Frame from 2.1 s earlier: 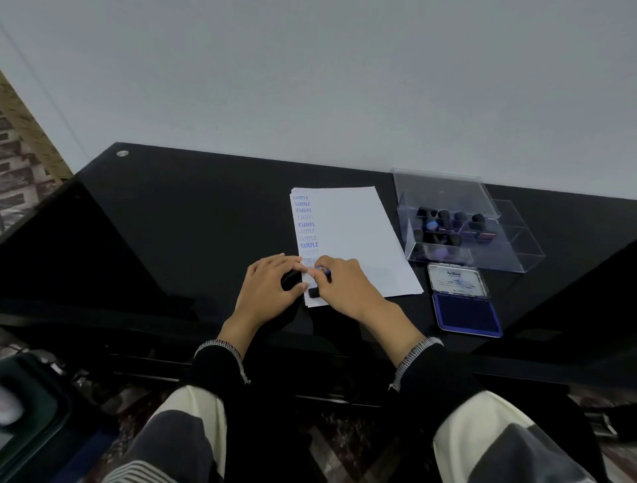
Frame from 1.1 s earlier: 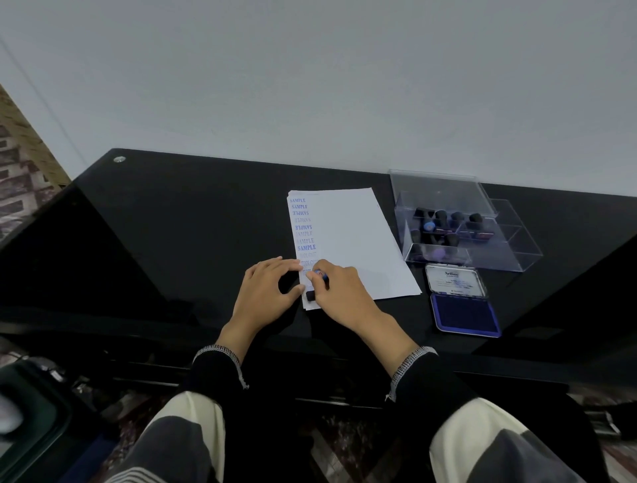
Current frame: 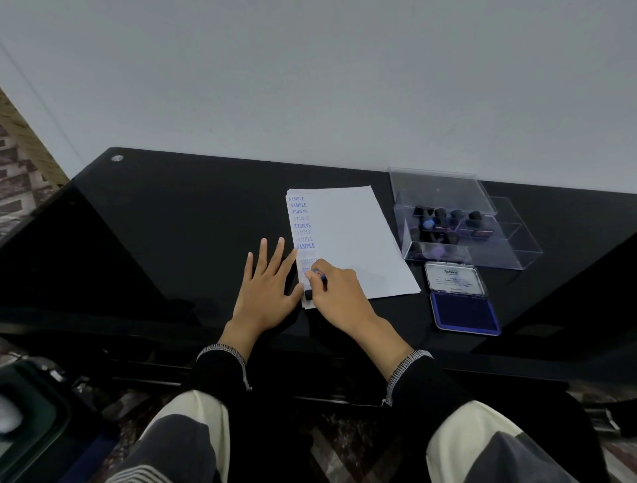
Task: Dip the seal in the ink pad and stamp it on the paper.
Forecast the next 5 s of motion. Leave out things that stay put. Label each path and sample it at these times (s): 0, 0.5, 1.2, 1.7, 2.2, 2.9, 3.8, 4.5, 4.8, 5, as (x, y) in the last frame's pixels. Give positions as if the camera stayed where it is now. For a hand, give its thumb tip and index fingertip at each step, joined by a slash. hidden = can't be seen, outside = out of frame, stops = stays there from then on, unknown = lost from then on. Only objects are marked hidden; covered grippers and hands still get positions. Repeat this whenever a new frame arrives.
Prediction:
black rubber stamp with blue top label: (316, 283) (317, 282) (376, 264) (374, 270) (370, 271) (469, 272) (429, 199) (425, 200) (420, 210) (415, 210)
left hand: (302, 280)/(293, 245) (302, 281)/(292, 248) (301, 281)/(295, 251) (301, 281)/(295, 250) (301, 281)/(296, 252) (364, 273)/(373, 265) (377, 273)/(375, 267) stops
right hand: (310, 271)/(315, 282) (311, 268)/(316, 281) (393, 259)/(377, 264) (393, 262)/(375, 268) (388, 263)/(373, 268) (452, 261)/(459, 260) (424, 195)/(427, 189) (422, 187)/(428, 191) (414, 194)/(417, 197) (411, 201)/(410, 204)

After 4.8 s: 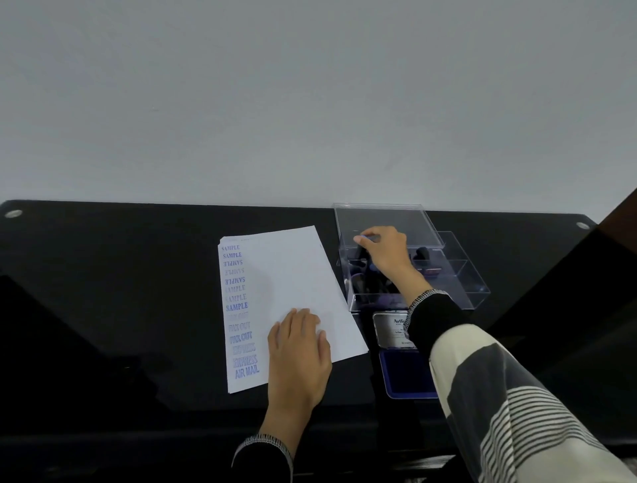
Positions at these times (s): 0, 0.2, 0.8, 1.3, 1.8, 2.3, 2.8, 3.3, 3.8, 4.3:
black rubber stamp with blue top label: (363, 253) (358, 253) (351, 259) stops
black rubber stamp with dark blue cap: (422, 256) (422, 256) (422, 256) (422, 256) (422, 256) (425, 237) (443, 304) (451, 336) (446, 333) (431, 346)
left hand: (318, 334)/(316, 324) (318, 334)/(316, 324) (318, 334)/(318, 322) (322, 328)/(322, 321) (326, 331)/(319, 320) (325, 332)/(319, 320) (325, 330)/(331, 327) (395, 410)/(372, 340) (402, 400)/(378, 339) (397, 397)/(381, 345)
right hand: (356, 236)/(360, 238) (354, 244)/(355, 246) (377, 234)/(373, 241) (449, 264)/(444, 259) (436, 244)/(436, 250) (426, 238)/(438, 230) (432, 295)/(441, 299) (455, 335)/(454, 337) (448, 328)/(447, 333) (423, 334)/(430, 346)

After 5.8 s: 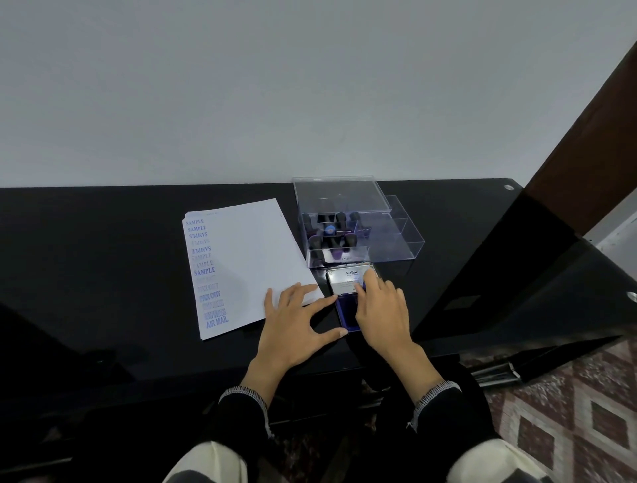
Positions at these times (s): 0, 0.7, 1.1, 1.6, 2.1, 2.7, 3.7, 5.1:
black rubber stamp with dark blue cap: (362, 291) (359, 285) (368, 297) (365, 290) (362, 288) (366, 292) (368, 296) (298, 267)
left hand: (346, 327)/(334, 292) (345, 327)/(334, 293) (346, 326)/(335, 292) (345, 326)/(334, 292) (345, 326)/(334, 292) (346, 327)/(335, 292) (346, 327)/(335, 292) (211, 280)/(196, 278)
right hand: (360, 284)/(363, 286) (356, 278)/(359, 275) (365, 293)/(367, 300) (364, 289)/(365, 292) (365, 286)/(364, 287) (367, 292)/(367, 293) (366, 295)/(365, 295) (296, 265)/(296, 267)

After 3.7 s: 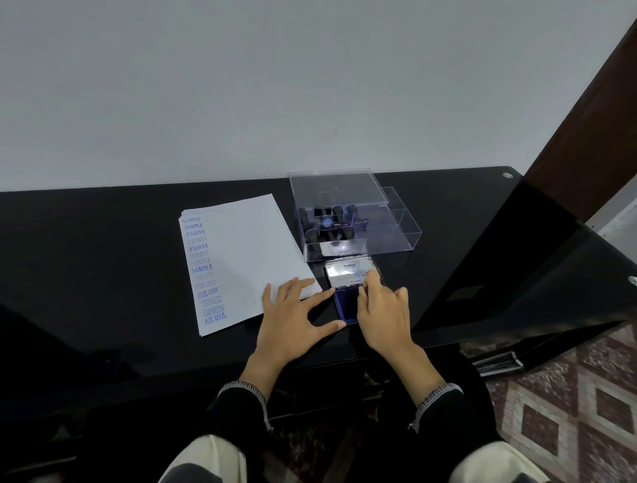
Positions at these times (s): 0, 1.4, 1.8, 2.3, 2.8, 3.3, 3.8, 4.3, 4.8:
black rubber stamp with dark blue cap: (365, 288) (294, 261) (290, 259) (282, 275) (271, 257) (227, 219) (218, 230) stops
stack of white stamped paper: (244, 260) (239, 255) (245, 279) (253, 300) stops
left hand: (344, 319)/(332, 285) (208, 277)/(193, 276) (209, 296)/(197, 294) (220, 326)/(215, 319) (197, 268)/(190, 250) (194, 265)/(191, 250) (198, 267)/(194, 253) (204, 267)/(197, 254) (204, 267)/(195, 255)
right hand: (363, 287)/(362, 287) (292, 259)/(292, 261) (289, 257)/(290, 260) (281, 272)/(283, 275) (269, 253)/(275, 260) (217, 214)/(223, 219) (210, 225)/(219, 226) stops

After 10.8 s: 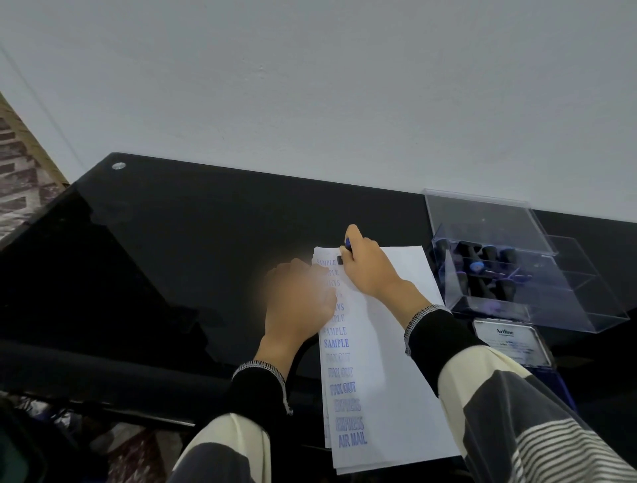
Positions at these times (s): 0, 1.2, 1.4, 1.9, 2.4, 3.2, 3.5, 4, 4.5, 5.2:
black rubber stamp with dark blue cap: (345, 250) (400, 252) (391, 249) (470, 281) (569, 378) (553, 392) (553, 392) (540, 379) (548, 391) (543, 384)
left hand: (330, 287)/(322, 271) (330, 285)/(322, 269) (330, 282)/(322, 268) (399, 313)/(404, 307) (480, 384)/(463, 356) (470, 375)/(462, 352) stops
right hand: (341, 247)/(347, 246) (401, 245)/(399, 250) (397, 245)/(389, 245) (479, 271)/(471, 276) (562, 368)/(560, 374) (545, 382)/(550, 390) (544, 386)/(548, 396) (536, 373)/(536, 373) (541, 382)/(548, 393) (538, 376)/(539, 379)

